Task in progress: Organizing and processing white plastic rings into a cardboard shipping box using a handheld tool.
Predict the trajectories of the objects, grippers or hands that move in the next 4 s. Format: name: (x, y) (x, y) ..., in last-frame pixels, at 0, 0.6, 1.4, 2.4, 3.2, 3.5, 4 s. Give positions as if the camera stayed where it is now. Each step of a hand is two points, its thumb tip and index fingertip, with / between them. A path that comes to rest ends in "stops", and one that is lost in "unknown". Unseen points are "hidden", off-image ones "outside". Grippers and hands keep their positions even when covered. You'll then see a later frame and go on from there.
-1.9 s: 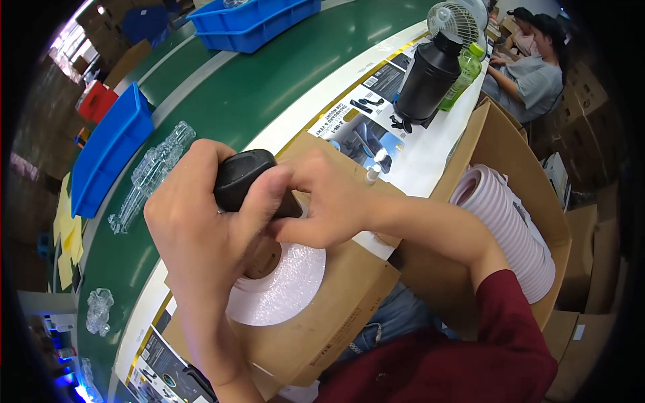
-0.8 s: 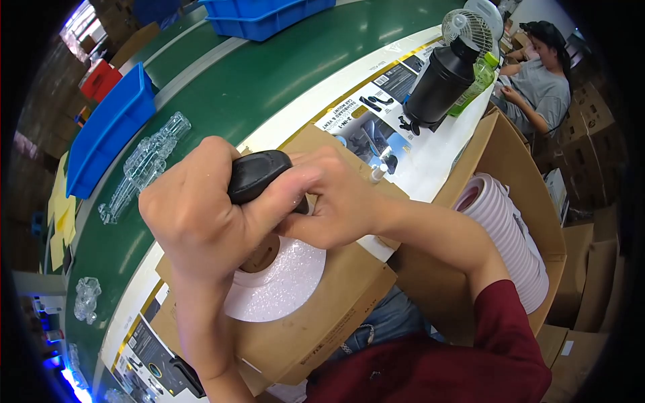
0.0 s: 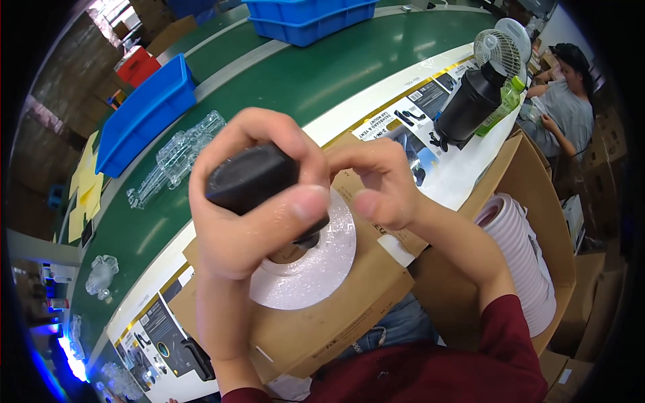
small black squeeze bottle with nozzle: (264, 187) (288, 181) (285, 181) (307, 169) (322, 175) stops
left hand: (315, 197)/(296, 152) (342, 201)/(312, 118) (335, 190)/(314, 123) (336, 188)/(312, 139) (331, 195)/(317, 154) (331, 193)/(319, 157) (323, 193)/(314, 156)
right hand: (341, 216)/(316, 174) (318, 223)/(315, 200) (323, 223)/(310, 203) (321, 217)/(319, 184) (330, 210)/(314, 188) (326, 211)/(312, 191) (323, 207)/(313, 178)

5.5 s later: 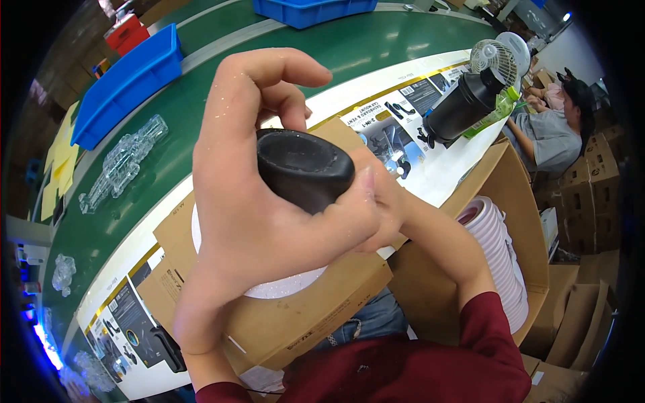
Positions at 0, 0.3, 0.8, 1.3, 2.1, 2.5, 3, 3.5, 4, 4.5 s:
small black squeeze bottle with nozzle: (305, 175) (311, 157) (308, 146) (311, 148) (314, 146) (317, 146) (325, 178) (360, 194) (353, 182) (352, 174)
left hand: (343, 175)/(317, 69) (343, 173)/(314, 66) (333, 175)/(301, 68) (327, 175)/(306, 83) (336, 167)/(318, 95) (338, 165)/(317, 84) (343, 187)/(361, 98) (366, 224)/(381, 157) (378, 223)/(382, 131) (364, 196)/(371, 103)
right hand: (329, 243)/(310, 202) (321, 238)/(283, 158) (311, 211)/(291, 140) (311, 212)/(295, 148) (318, 204)/(301, 162) (326, 210)/(300, 145) (315, 223)/(300, 171) (348, 238)/(304, 181) (344, 230)/(320, 169) (337, 223)/(320, 123)

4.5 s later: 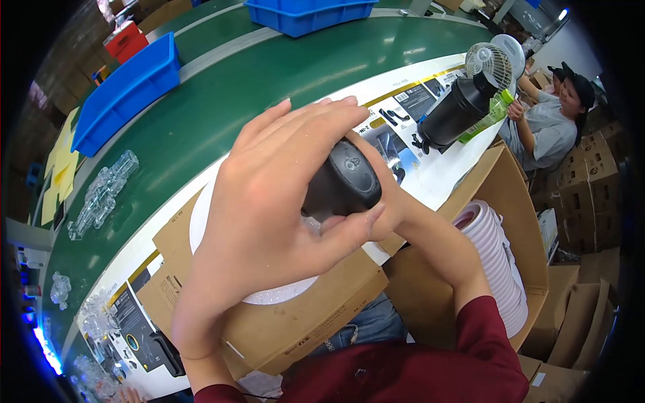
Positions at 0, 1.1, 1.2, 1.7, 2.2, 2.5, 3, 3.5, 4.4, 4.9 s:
small black squeeze bottle with nozzle: (341, 183) (370, 153) (371, 154) (371, 158) (373, 157) (362, 165) (344, 135) (366, 142) (357, 142) (335, 133)
left hand: (353, 204)/(358, 114) (344, 191)/(340, 104) (346, 192)/(342, 106) (344, 192)/(342, 117) (351, 203)/(346, 111) (352, 216)/(348, 112) (322, 161)/(311, 83) (343, 188)/(326, 100) (347, 194)/(330, 108) (317, 144)/(299, 81)
right hand: (327, 230)/(309, 134) (379, 79)/(354, 141) (382, 80)/(357, 141) (375, 84)/(357, 144) (374, 84)/(359, 150) (384, 89)/(346, 152) (414, 86)/(309, 87) (405, 87)/(345, 140) (387, 84)/(340, 140) (379, 95)/(299, 65)

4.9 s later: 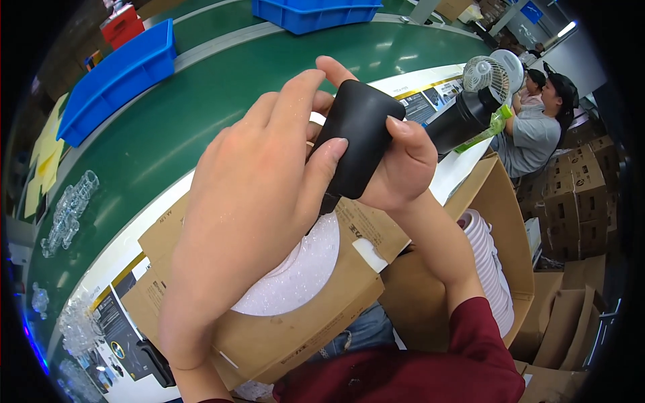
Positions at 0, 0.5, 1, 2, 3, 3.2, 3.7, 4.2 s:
small black squeeze bottle with nozzle: (356, 139) (334, 144) (333, 146) (402, 168) (398, 169) (387, 166) (298, 119) (298, 154)
left hand: (336, 149)/(322, 79) (345, 185)/(322, 92) (344, 180)/(327, 94) (350, 201)/(373, 122) (361, 219)/(379, 123) (354, 207)/(375, 103) (301, 153)/(323, 70) (364, 167)/(344, 146)
right hand: (408, 104)/(320, 61) (377, 132)/(313, 73) (340, 135)/(317, 76) (441, 99)/(402, 142) (426, 99)/(393, 142) (435, 95)/(375, 128) (363, 132)/(309, 75) (321, 211)/(285, 107)

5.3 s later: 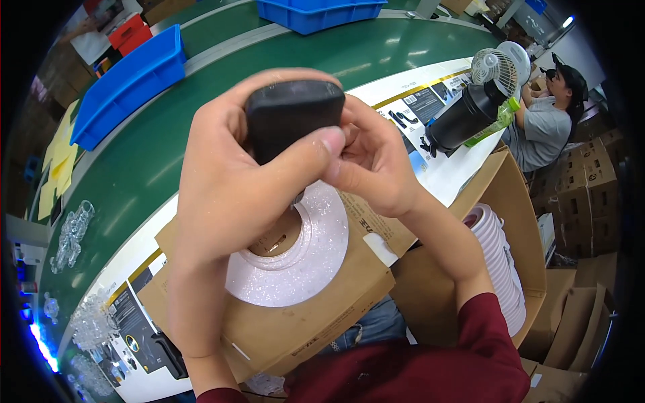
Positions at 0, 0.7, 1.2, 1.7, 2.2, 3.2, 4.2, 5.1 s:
small black squeeze bottle with nozzle: (292, 126) (282, 145) (334, 148) (345, 149) (349, 150) (428, 156) (411, 164) (411, 164)
large black capped bottle: (475, 111) (475, 111) (475, 111) (475, 111) (475, 111) (475, 111) (466, 115) (467, 134)
left hand: (339, 139)/(320, 89) (365, 126)/(345, 125) (357, 157)/(316, 135) (366, 165)/(318, 143) (365, 166)/(321, 150) (352, 238)/(321, 198) (325, 320)/(325, 273) (323, 310)/(315, 279)
right hand: (318, 171)/(304, 91) (324, 207)/(306, 95) (326, 208)/(316, 169) (330, 206)/(321, 177) (329, 203)/(324, 178) (419, 181)/(423, 152) (456, 112)/(498, 103) (451, 143)/(493, 121)

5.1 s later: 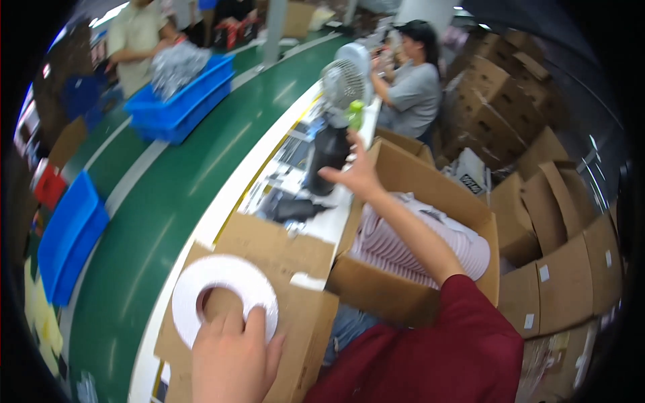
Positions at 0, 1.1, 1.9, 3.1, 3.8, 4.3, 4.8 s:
large black capped bottle: (329, 157) (329, 157) (329, 157) (522, 176) (552, 180) (548, 179) (430, 128)
left hand: (274, 338)/(257, 323) (420, 255)/(415, 248) (415, 226)/(412, 222) (421, 229)/(419, 226) (418, 231)/(417, 228) (418, 229)/(416, 228) (424, 228)/(422, 225)
right hand: (323, 172)/(349, 131) (389, 263)/(389, 262) (394, 275)/(390, 275) (494, 176)/(539, 173) (533, 175)/(566, 191) (541, 176)/(561, 186) (414, 132)/(452, 107)

